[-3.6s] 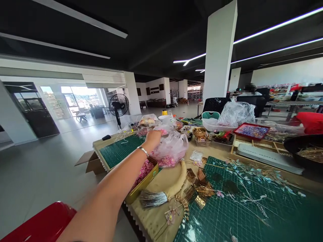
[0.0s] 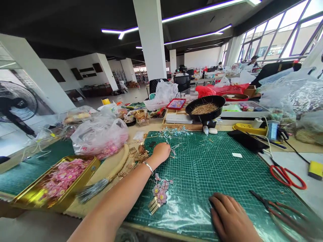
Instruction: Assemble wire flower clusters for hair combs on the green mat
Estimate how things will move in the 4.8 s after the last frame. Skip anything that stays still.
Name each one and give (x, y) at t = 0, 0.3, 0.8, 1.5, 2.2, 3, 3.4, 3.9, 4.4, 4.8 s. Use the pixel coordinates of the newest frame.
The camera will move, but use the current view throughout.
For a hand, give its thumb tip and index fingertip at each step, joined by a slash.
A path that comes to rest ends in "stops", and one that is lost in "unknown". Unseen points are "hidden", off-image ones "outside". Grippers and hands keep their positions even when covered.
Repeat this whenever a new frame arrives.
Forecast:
bunch of thin wire sprigs: (174, 149) (178, 155) (182, 161) (206, 166) (217, 170) (214, 169) (219, 164) (205, 166) (202, 165) (202, 164)
left hand: (169, 149)/(169, 152) (175, 160)/(175, 164) (180, 175)/(180, 172) (195, 147)/(195, 147) (225, 140)/(226, 139) (225, 140)/(223, 141) (209, 156)/(207, 158) (174, 150)/(173, 153) (183, 156)/(180, 159) (194, 166)/(191, 170)
right hand: (212, 210)/(209, 200) (210, 198)/(206, 191) (191, 174)/(186, 176) (205, 168)/(200, 171) (220, 168)/(211, 177) (217, 169)/(208, 175) (216, 163)/(212, 160) (204, 166)/(206, 168) (199, 166)/(197, 164) (198, 167)/(198, 166)

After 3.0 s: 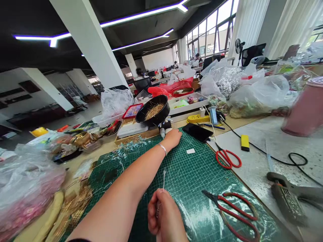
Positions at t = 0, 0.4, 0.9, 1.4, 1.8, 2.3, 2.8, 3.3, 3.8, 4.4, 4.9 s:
bunch of thin wire sprigs: (164, 183) (172, 170) (162, 176) (159, 177) (158, 176) (157, 177) (156, 178) (151, 185) (152, 183) (154, 182) (154, 178)
left hand: (179, 138)/(179, 139) (156, 169)/(156, 172) (121, 175)/(121, 179) (131, 180)/(131, 184) (135, 196)/(136, 200) (107, 195)/(110, 197) (111, 188)/(115, 190) (114, 189)/(123, 181) (118, 185)/(127, 178) (121, 160)/(121, 161) (123, 182)/(125, 184)
right hand: (158, 190)/(153, 201) (162, 177)/(158, 175) (154, 183)/(153, 189) (148, 187)/(144, 187) (145, 190)/(142, 192) (143, 193)/(139, 194) (143, 194)/(139, 198) (138, 201)/(133, 202) (139, 200)/(134, 200) (141, 195)/(138, 196) (143, 192)/(138, 193)

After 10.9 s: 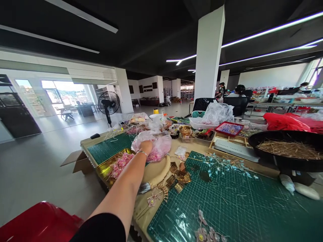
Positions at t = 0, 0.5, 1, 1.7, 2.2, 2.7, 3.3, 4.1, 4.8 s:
gold hair comb with pink flowers: (207, 233) (207, 233) (207, 233) (207, 233) (229, 239) outside outside outside outside

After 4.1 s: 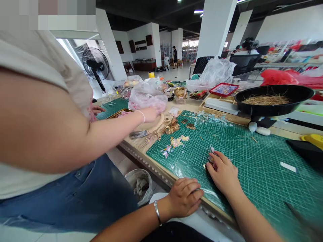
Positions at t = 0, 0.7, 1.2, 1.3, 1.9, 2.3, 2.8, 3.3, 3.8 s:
gold hair comb with pink flowers: (210, 159) (211, 159) (211, 157) (211, 157) (217, 159) (215, 158) (217, 162) stops
left hand: (198, 203)/(203, 192) (169, 168)/(170, 157) (165, 146)/(168, 141) (163, 145)/(166, 139) (211, 169)/(207, 162) (211, 162)/(212, 164) (190, 146)/(192, 147) (179, 140)/(182, 141) (173, 139)/(176, 138)
right hand: (209, 162)/(209, 154) (208, 160)/(210, 155) (209, 160)/(210, 155) (209, 161)/(210, 155) (214, 159)/(215, 156) (219, 155)/(224, 152) (220, 156)/(221, 149) (217, 155)/(218, 149) (217, 155)/(218, 149)

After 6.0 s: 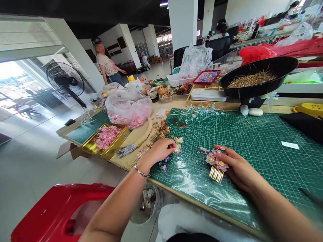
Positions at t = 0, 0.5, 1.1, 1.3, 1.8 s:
peach butterfly ornament: (176, 148) (171, 134) (172, 135) (170, 136) hidden
left hand: (175, 148)/(175, 149) (170, 136)/(167, 133) (168, 136)/(167, 131) (166, 136)/(164, 133) unknown

